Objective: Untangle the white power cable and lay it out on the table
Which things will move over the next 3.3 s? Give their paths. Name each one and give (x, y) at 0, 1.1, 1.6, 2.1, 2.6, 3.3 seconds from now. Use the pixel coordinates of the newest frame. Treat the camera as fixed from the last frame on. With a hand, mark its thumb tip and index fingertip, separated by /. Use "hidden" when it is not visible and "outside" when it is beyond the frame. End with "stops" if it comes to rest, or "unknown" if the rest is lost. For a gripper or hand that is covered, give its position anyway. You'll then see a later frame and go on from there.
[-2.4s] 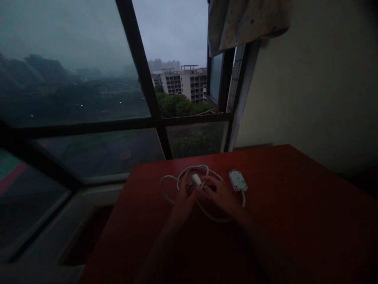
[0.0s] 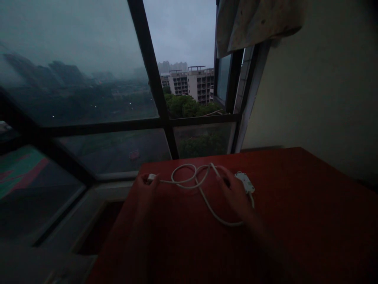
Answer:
white power cable with plug and power strip: (197, 183) (199, 179) (196, 175) (196, 174) (197, 181) (195, 179)
left hand: (161, 176)/(152, 175) (190, 189)/(191, 185) (182, 184)/(184, 173) (184, 186)/(189, 176) (191, 194)/(197, 189) (180, 182)/(183, 176)
right hand: (218, 179)/(214, 169) (208, 191)/(202, 178) (219, 185)/(211, 176) (223, 177)/(220, 172) (217, 186)/(211, 179) (242, 190)/(248, 177)

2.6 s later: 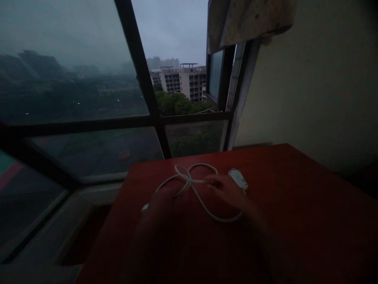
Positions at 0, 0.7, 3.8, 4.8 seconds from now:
white power cable with plug and power strip: (190, 181) (188, 178) (201, 188) (206, 201)
left hand: (184, 194)/(190, 188) (173, 182)/(176, 176) (188, 198)/(188, 198) (185, 173)/(187, 172)
right hand: (210, 185)/(205, 178) (234, 187)/(240, 174) (227, 188)/(222, 185) (207, 209)/(198, 207)

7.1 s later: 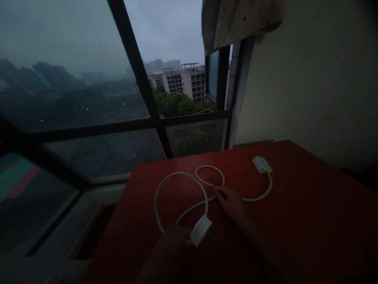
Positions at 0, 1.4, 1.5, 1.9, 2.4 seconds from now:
white power cable with plug and power strip: (207, 200) (198, 195) (200, 194) (204, 190) (203, 188)
right hand: (217, 193)/(211, 191) (228, 185)/(223, 180) (228, 186)/(223, 180) (225, 190)/(218, 185) (224, 191)/(217, 185)

